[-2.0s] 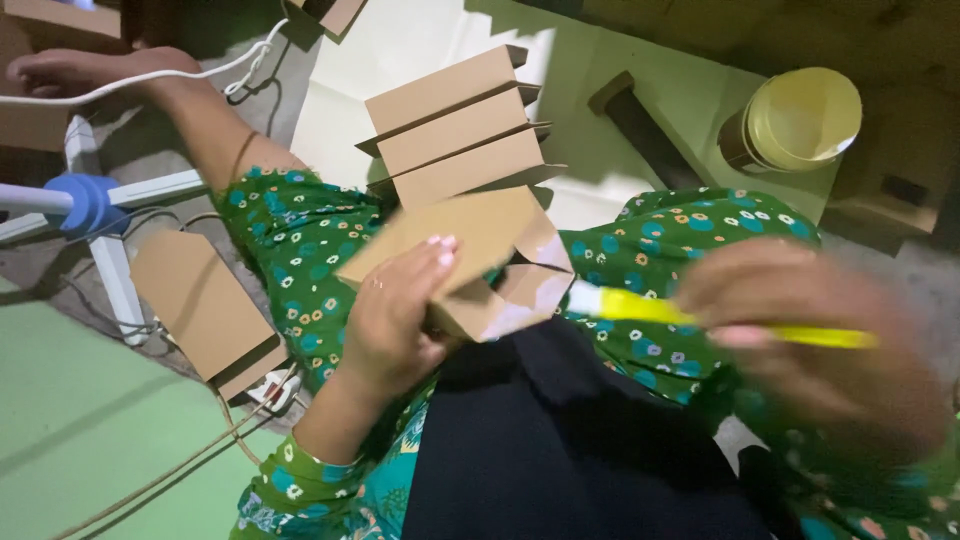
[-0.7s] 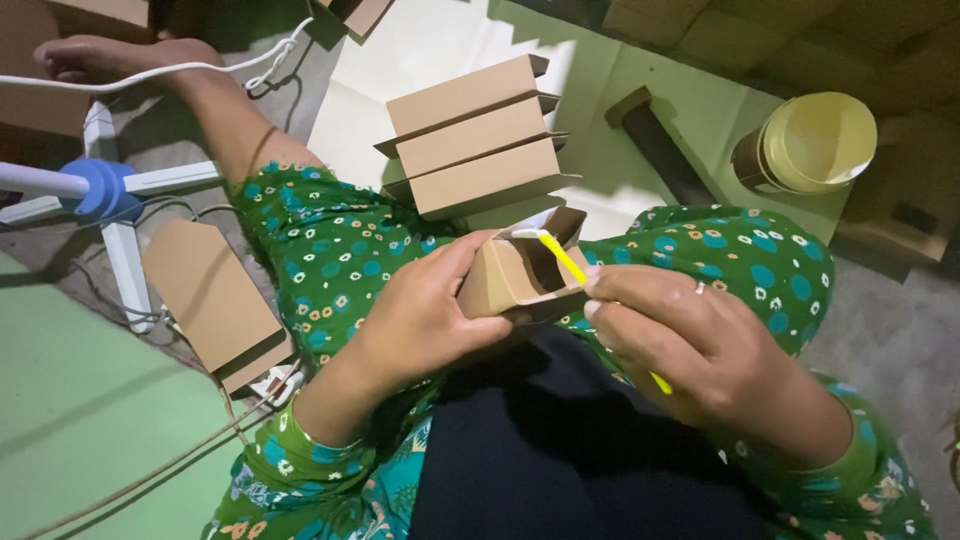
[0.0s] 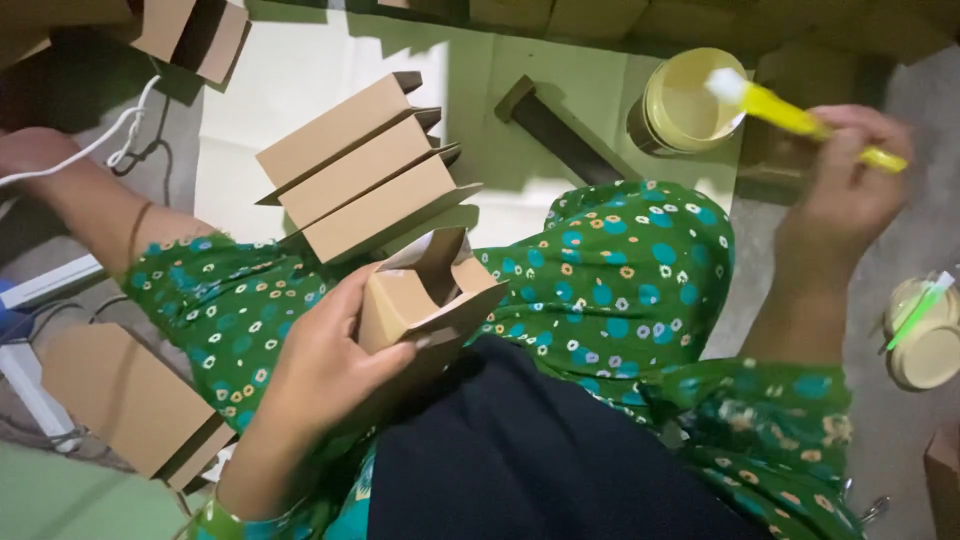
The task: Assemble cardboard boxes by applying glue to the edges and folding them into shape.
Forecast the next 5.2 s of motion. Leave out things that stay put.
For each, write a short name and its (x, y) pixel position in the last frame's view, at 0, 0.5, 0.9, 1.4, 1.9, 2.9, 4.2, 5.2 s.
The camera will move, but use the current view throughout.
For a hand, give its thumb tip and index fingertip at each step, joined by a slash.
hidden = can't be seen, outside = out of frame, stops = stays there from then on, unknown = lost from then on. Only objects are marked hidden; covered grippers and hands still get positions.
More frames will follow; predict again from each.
yellow glue brush: (807, 125) (813, 154) (636, 285) (473, 375) (548, 368) (539, 287) (479, 352) (544, 208)
brown cardboard box: (420, 318) (425, 304) (449, 311) (428, 328) (397, 335) (287, 296) (300, 298) (307, 120)
left hand: (408, 348)/(397, 269) (415, 333)/(387, 259) (426, 357)/(422, 267) (416, 381)/(405, 285) (376, 401)/(352, 308) (360, 355)/(351, 359) (346, 350)/(296, 305) (386, 101)/(345, 40)
right hand: (848, 129)/(829, 123) (843, 156)/(848, 160) (690, 306)/(657, 299) (508, 421)/(486, 400) (589, 404)/(549, 385) (546, 289)/(527, 289) (516, 366)/(494, 363) (578, 178)/(561, 191)

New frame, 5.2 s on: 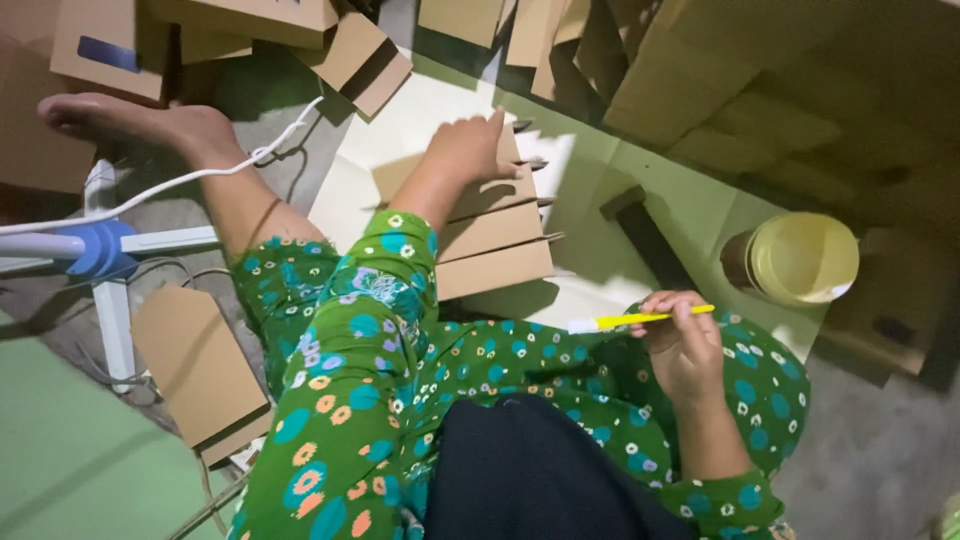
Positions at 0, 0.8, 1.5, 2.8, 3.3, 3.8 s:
yellow glue brush: (642, 318) (635, 298) (659, 299) (887, 282) outside (941, 357)
brown cardboard box: (446, 172) (454, 145) stops
brown cardboard box: (461, 18) (461, 18) outside (602, 415) (535, 438) (487, 386)
left hand: (519, 176)/(500, 115) (442, 48)/(429, 22) (440, 4)/outside (694, 402)/(708, 364) (603, 435)/(612, 419) (472, 368)/(458, 364)
right hand: (685, 303)/(664, 308) (670, 281)/(652, 287) (699, 285)/(676, 286) (905, 263)/(903, 271) outside outside

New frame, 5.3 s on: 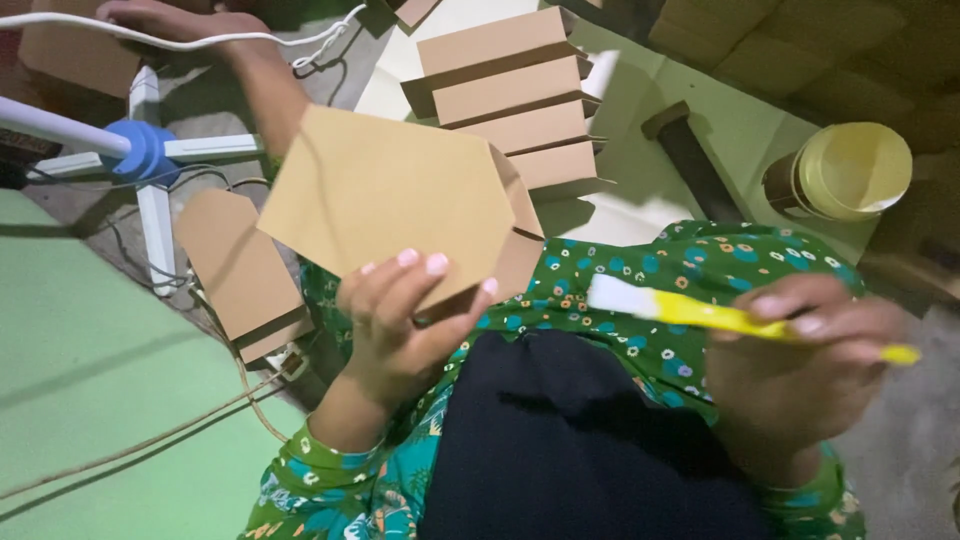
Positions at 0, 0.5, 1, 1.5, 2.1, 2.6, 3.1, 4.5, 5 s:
yellow glue brush: (742, 322) (654, 330) (683, 302) (665, 294) (673, 289) (642, 273) (699, 291) (628, 328) (671, 328)
brown cardboard box: (402, 210) (417, 198) (433, 206) (446, 213) (444, 217) (433, 214) (437, 222) (435, 214) (431, 211)
left hand: (498, 290)/(490, 292) (498, 313)/(490, 320) (488, 341)/(489, 338) (490, 323)/(483, 338) (502, 322)/(492, 338) (484, 346)/(489, 334) (481, 339)/(487, 346) (496, 329)/(492, 337) (495, 320)/(492, 328)
right hand: (862, 347)/(810, 335) (702, 366)/(674, 347) (739, 340)/(701, 323) (701, 325)/(677, 310) (703, 330)/(676, 298) (643, 289)/(637, 287) (718, 295)/(686, 302) (642, 352)/(622, 338) (688, 335)/(665, 340)

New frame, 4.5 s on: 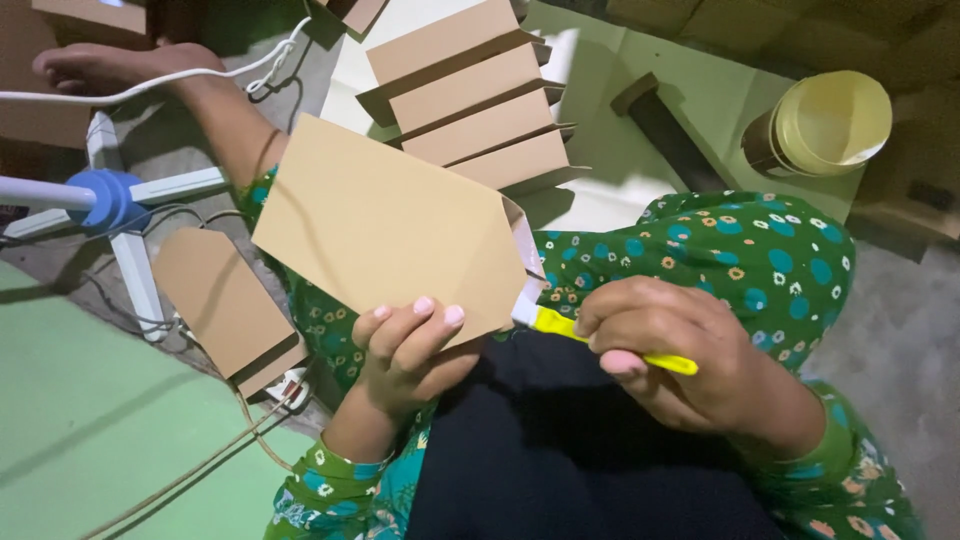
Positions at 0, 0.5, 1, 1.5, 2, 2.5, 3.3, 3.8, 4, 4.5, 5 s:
yellow glue brush: (603, 339) (646, 333) (590, 344) (575, 332) (624, 320) (637, 289) (663, 306) (667, 334) (605, 350) (645, 317) (654, 335)
brown cardboard box: (399, 234) (394, 232) (411, 237) (404, 235) (414, 239) (418, 236) (412, 239) (418, 244) (413, 234) (402, 232) (416, 240)
left hand: (478, 344)/(475, 353) (476, 335)/(474, 343) (481, 327)/(483, 317) (477, 326)/(480, 312) (495, 321)/(488, 314) (504, 324)/(494, 321) (488, 325)/(487, 320) (481, 325)/(483, 316) (487, 319)/(496, 319) (489, 326)/(484, 324) (497, 331)/(501, 318)
right hand: (618, 365)/(599, 348) (664, 341)/(644, 345) (611, 365)/(595, 354) (596, 349)/(582, 343) (658, 316)/(632, 328) (684, 268)/(649, 283) (705, 295)/(671, 307) (740, 350)/(693, 342) (642, 371)/(611, 362) (681, 330)/(658, 329) (683, 339)/(652, 340)

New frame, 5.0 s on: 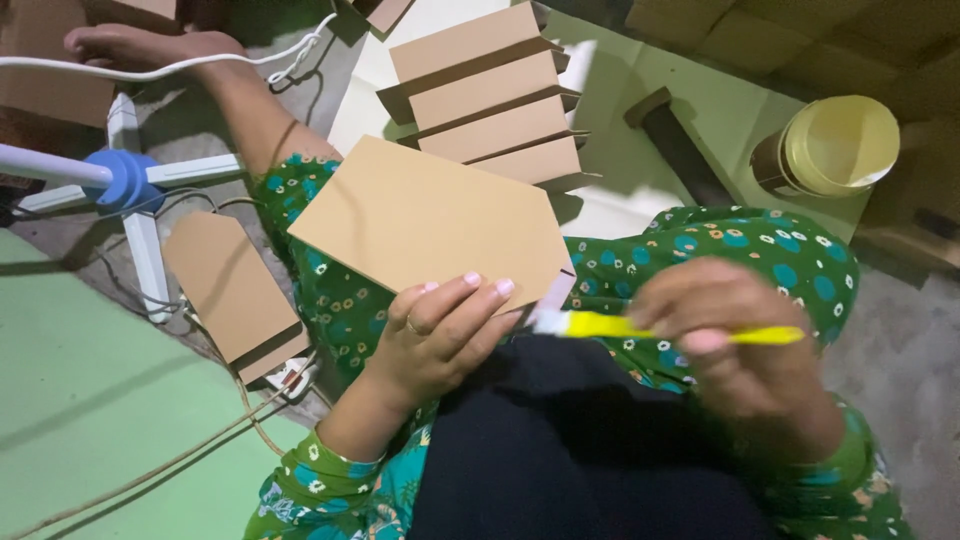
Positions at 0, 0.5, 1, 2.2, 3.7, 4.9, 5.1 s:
yellow glue brush: (665, 328) (826, 295) (701, 236) (749, 209) (730, 222) outside outside
brown cardboard box: (435, 228) (558, 308) (566, 306) (545, 290) (543, 286) (580, 269) (568, 269)
left hand: (507, 322)/(513, 308) (511, 352)/(534, 271) (514, 354)/(542, 268) (502, 345)/(499, 249) (503, 338)/(489, 238) (545, 303)/(520, 203) (538, 300)/(523, 233)
right hand: (693, 332)/(662, 334) (925, 296)/(877, 291) (712, 231)/(689, 232) (795, 185)/(767, 193) (794, 204)/(769, 213) outside outside

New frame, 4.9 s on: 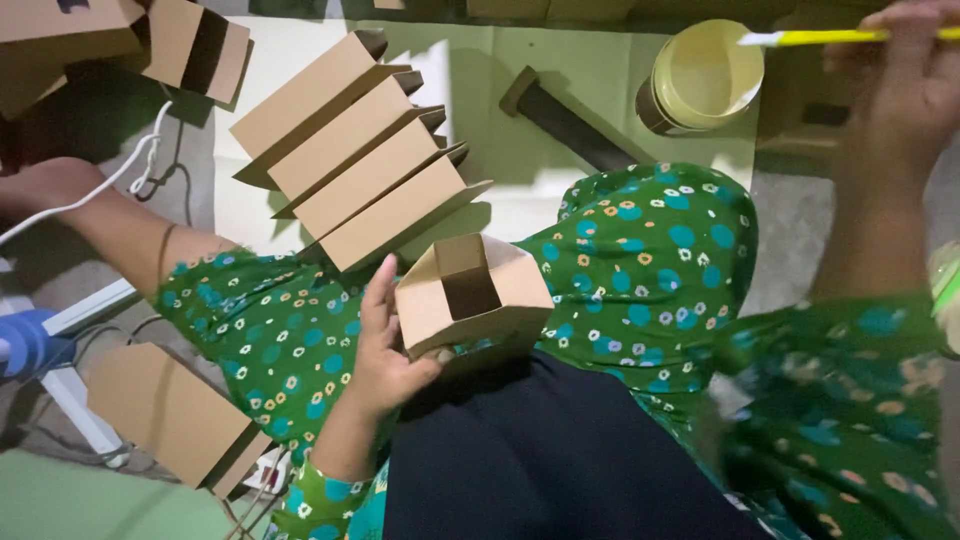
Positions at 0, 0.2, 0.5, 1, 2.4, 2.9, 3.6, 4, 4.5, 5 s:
yellow glue brush: (847, 36) (813, 55) (778, 68) (719, 132) (536, 257) (546, 268) (578, 269) (558, 234) (586, 177) (546, 176)
brown cardboard box: (471, 307) (469, 303) (432, 292) (432, 306) (417, 384) (426, 380) (416, 385) (414, 382) (283, 242) (237, 69)
left hand: (446, 356)/(390, 262) (446, 347)/(415, 280) (418, 346)/(374, 280) (430, 330)/(418, 260) (422, 401)/(432, 326) (425, 390)/(435, 317) (414, 396)/(417, 307) (411, 395)/(414, 305) (302, 255)/(261, 192) (305, 51)/outside
right hand: (919, 7)/(892, 25) (837, 28)/(837, 34) (786, 39)/(792, 53) (786, 129)/(763, 126) (561, 246)/(547, 249) (573, 256)/(558, 259) (607, 255)/(588, 258) (601, 205)/(586, 212) (614, 171)/(606, 168) (571, 157)/(560, 163)

